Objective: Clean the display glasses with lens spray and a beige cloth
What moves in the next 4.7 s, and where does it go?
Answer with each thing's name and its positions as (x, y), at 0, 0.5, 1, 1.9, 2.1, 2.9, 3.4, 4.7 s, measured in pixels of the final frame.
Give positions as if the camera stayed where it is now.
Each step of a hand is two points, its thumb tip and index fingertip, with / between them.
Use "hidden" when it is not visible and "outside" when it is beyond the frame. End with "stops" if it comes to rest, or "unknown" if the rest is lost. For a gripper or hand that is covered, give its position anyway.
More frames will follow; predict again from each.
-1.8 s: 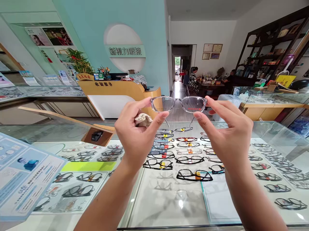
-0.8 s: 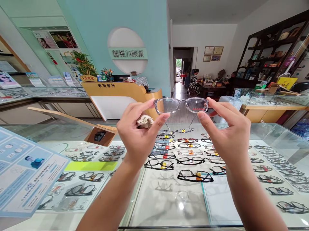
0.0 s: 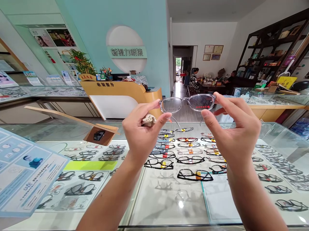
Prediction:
clear-framed glasses: (186, 103) (189, 103) (184, 108) (172, 107) (174, 108) (180, 109) (176, 109) (185, 113)
beige cleaning cloth: (149, 120) (151, 119) (155, 118) (147, 124) (148, 123) (154, 122) (148, 121) (169, 149)
left hand: (171, 113)/(162, 103) (174, 114)/(166, 102) (176, 114)/(166, 102) (171, 116)/(143, 100) (173, 118)/(144, 101) (177, 116)/(153, 101) (173, 114)/(150, 103) (180, 109)/(180, 121)
right hand: (205, 112)/(210, 94) (205, 112)/(213, 91) (193, 119)/(200, 97) (200, 110)/(199, 98) (204, 106)/(201, 101) (208, 102)/(204, 102) (204, 104)/(201, 107) (187, 118)/(183, 118)

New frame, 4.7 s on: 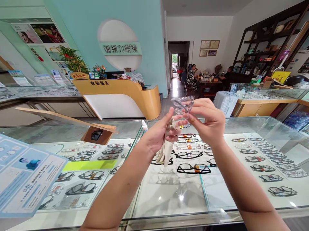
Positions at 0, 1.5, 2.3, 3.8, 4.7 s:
clear-framed glasses: (182, 109) (152, 132) hidden hidden hidden
black-framed glasses with yellow tag: (181, 126) (181, 126) (179, 114) (177, 115) (182, 121)
beige cleaning cloth: (167, 144) (139, 133) (146, 132) (157, 117) (151, 111)
left hand: (177, 105)/(177, 118) (149, 136)/(137, 141) (150, 132)/(142, 141) (177, 115)/(170, 116) (156, 105)/(159, 104)
right hand: (184, 114)/(181, 114) (185, 130)/(186, 126) (181, 116)/(181, 116) (180, 116)/(180, 116) (184, 122)/(187, 123)

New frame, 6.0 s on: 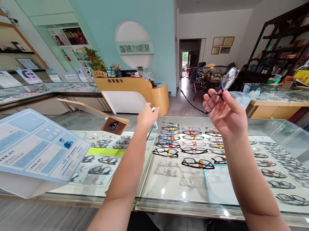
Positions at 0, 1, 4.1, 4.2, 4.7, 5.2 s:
black-framed glasses with yellow tag: (221, 92) (218, 93) (198, 104) (198, 105) (196, 106) (191, 110)
beige cleaning cloth: (153, 110) (153, 126) (139, 126) (143, 120) (175, 120) (179, 122)
small white lens spray bottle: (155, 125) (152, 110) (155, 124) stops
left hand: (158, 107)/(151, 105) (156, 111)/(157, 111) (146, 108)/(142, 108) (146, 108)/(144, 104) (179, 106)/(175, 104) (181, 103)/(179, 109)
right hand: (224, 91)/(221, 94) (222, 91)/(218, 97) (197, 102)/(202, 107) (198, 102)/(202, 107) (197, 104)/(201, 109) (192, 107)/(196, 112)

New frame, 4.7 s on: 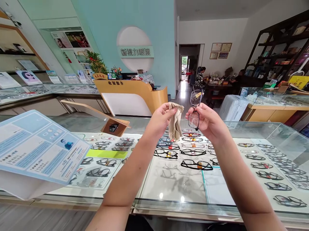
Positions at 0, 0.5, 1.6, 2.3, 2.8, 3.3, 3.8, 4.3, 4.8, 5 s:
beige cleaning cloth: (175, 122) (179, 124) (179, 117) (185, 131) (184, 125) (190, 126) stops
left hand: (179, 109)/(175, 107) (181, 106)/(179, 112) (185, 110)/(184, 107) (183, 120)/(182, 121) (185, 113)/(182, 117) (187, 109)/(190, 116) (193, 114)/(186, 112) (195, 116)/(193, 116) (195, 115)/(195, 113) (193, 112)/(195, 115)
right hand: (196, 107)/(200, 112) (191, 110)/(195, 115) (198, 107)/(201, 111) (198, 113)/(200, 115) (197, 106)/(200, 111) (195, 106)/(197, 110) (192, 106)/(195, 110) (192, 106)/(194, 112) stops

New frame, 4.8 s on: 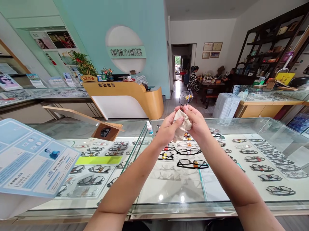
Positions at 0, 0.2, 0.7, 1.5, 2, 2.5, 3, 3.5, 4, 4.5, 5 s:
black-framed glasses with yellow tag: (185, 105) (185, 105) (183, 105) (187, 106) (183, 105) (187, 105) (183, 105) (186, 105) (180, 117) (179, 118) (177, 119)
beige cleaning cloth: (182, 124) (181, 125) (181, 126) (183, 125) (181, 127) (183, 127) (182, 125) (182, 125) (169, 118) (168, 120) (167, 120)
left hand: (186, 115)/(187, 113) (184, 113)/(187, 115) (185, 116)/(185, 113) (189, 123)/(190, 118) (185, 115)/(185, 117) (186, 117)/(188, 121) (188, 118)/(186, 113) (179, 111)/(186, 116) (165, 103)/(174, 110) (164, 103)/(170, 115) (169, 104)/(170, 116)
right hand: (183, 106)/(184, 112) (182, 107)/(184, 112) (182, 107)/(185, 113) (187, 104)/(189, 113) (183, 106)/(186, 114) (186, 105)/(190, 113) (183, 106)/(187, 112) (185, 105)/(188, 111) (179, 114)/(182, 120) (179, 114)/(182, 119) (175, 119)/(180, 124)

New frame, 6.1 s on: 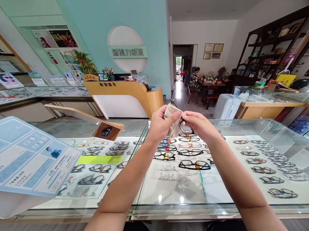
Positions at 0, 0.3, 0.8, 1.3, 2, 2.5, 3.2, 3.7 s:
black-framed glasses with yellow tag: (181, 119) (177, 123) (182, 120) (180, 124) (181, 123) (186, 113) (190, 117) (172, 102)
beige cleaning cloth: (172, 117) (169, 117) (172, 118) (171, 120) (172, 119) (166, 118) (166, 121) (144, 116)
left hand: (182, 112)/(177, 113) (174, 105)/(174, 115) (180, 117)/(177, 112) (174, 107)/(174, 115) (178, 111)/(176, 115) (161, 97)/(165, 105) (188, 122)/(176, 103) (168, 106)/(149, 95)
right hand: (181, 116)/(181, 121) (176, 122)/(175, 129) (181, 118)/(180, 125) (177, 122)/(176, 129) (178, 121)/(176, 129) (187, 112)/(182, 120) (193, 111)/(190, 124) (190, 113)/(196, 101)

